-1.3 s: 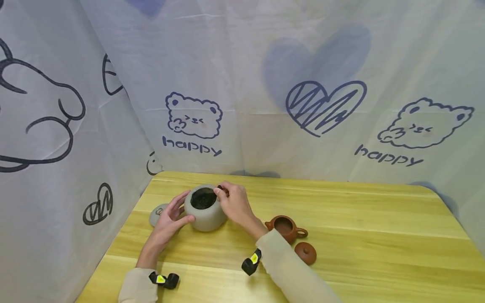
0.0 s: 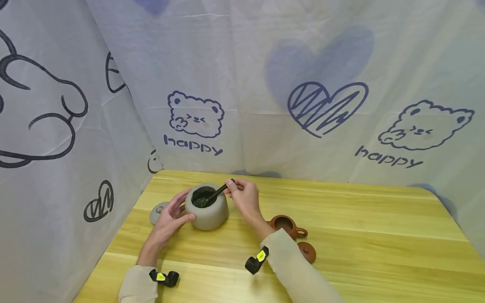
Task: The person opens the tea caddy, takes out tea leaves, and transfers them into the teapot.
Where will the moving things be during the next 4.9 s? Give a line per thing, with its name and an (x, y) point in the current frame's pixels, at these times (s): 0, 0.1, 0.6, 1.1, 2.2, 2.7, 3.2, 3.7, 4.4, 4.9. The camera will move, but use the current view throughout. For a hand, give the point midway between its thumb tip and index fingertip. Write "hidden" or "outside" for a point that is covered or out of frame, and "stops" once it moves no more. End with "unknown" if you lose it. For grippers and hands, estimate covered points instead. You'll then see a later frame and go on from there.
dark wooden tea scoop: (218, 192) (218, 192) (221, 190) (224, 189) (247, 189) (261, 192) (274, 199) (288, 206) (300, 215) (302, 217)
right hand: (226, 180) (227, 180) (231, 177) (236, 177) (260, 177) (276, 180) (289, 186) (302, 194) (314, 203) (314, 206)

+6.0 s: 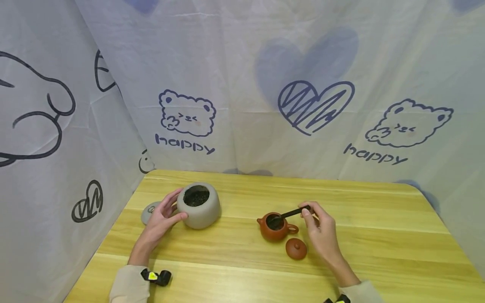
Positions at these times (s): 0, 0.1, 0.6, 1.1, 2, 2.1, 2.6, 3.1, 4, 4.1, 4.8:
dark wooden tea scoop: (291, 213) (291, 213) (291, 213) (292, 211) (266, 194) (263, 193) (244, 184) (222, 183) (206, 188) stops
right hand: (296, 205) (297, 205) (300, 204) (304, 199) (280, 185) (277, 183) (257, 175) (234, 174) (210, 180) (208, 181) (205, 187)

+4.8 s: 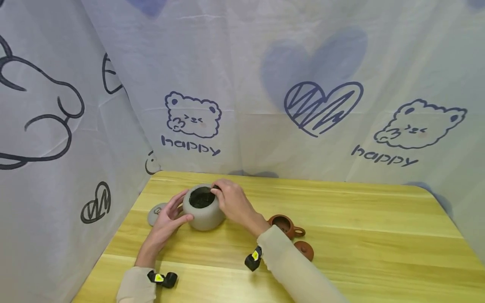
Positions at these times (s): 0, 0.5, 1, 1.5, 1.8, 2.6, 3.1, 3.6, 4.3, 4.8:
dark wooden tea scoop: (211, 191) (212, 192) (214, 194) (214, 194) (216, 193) (217, 190) (219, 189) (222, 188) (229, 188) (238, 189)
right hand: (211, 188) (213, 189) (216, 188) (220, 185) (223, 183) (229, 179) (231, 179) (235, 176) (243, 176) (251, 177)

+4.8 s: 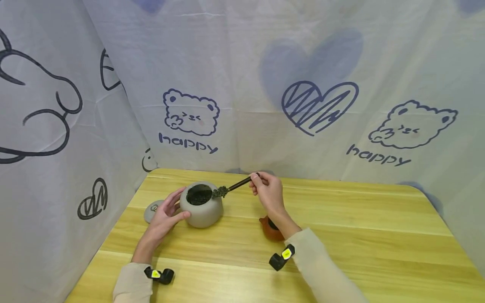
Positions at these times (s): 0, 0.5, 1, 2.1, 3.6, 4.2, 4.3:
dark wooden tea scoop: (236, 186) (243, 187) (253, 189) (274, 196) (295, 213) stops
right hand: (248, 175) (255, 176) (265, 180) (287, 187) (308, 203) (304, 204) (302, 204)

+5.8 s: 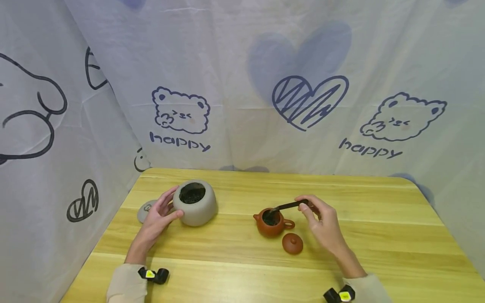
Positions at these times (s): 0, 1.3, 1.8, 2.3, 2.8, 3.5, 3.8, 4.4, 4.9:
dark wooden tea scoop: (287, 206) (332, 218) (339, 229) (334, 232) (331, 231) (329, 232) (329, 232) (328, 228) (328, 228)
left hand: (182, 196) (182, 196) (183, 196) (182, 195) (182, 196) (182, 196) (182, 196) (182, 194) (190, 189)
right hand: (293, 200) (336, 215) (343, 233) (338, 239) (328, 239) (324, 238) (323, 237) (320, 226) (312, 218)

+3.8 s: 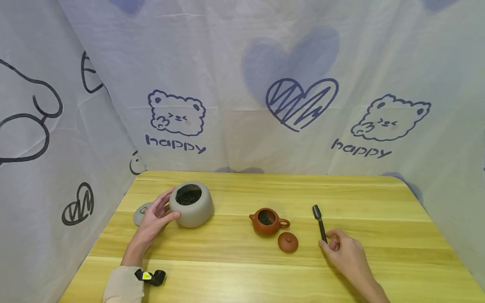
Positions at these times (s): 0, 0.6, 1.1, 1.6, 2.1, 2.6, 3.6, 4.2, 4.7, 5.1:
red clay teapot lid: (288, 242) (288, 242) (288, 242) (288, 242) (288, 242) (288, 242) (287, 242) (286, 243) (287, 239) (284, 233)
left hand: (179, 197) (179, 195) (186, 190) (211, 194) (232, 204) (245, 210) (252, 213) stops
right hand: (317, 235) (314, 224) (306, 217) (296, 221) (288, 226) (283, 232) (282, 235) (281, 235) (282, 231) (281, 227)

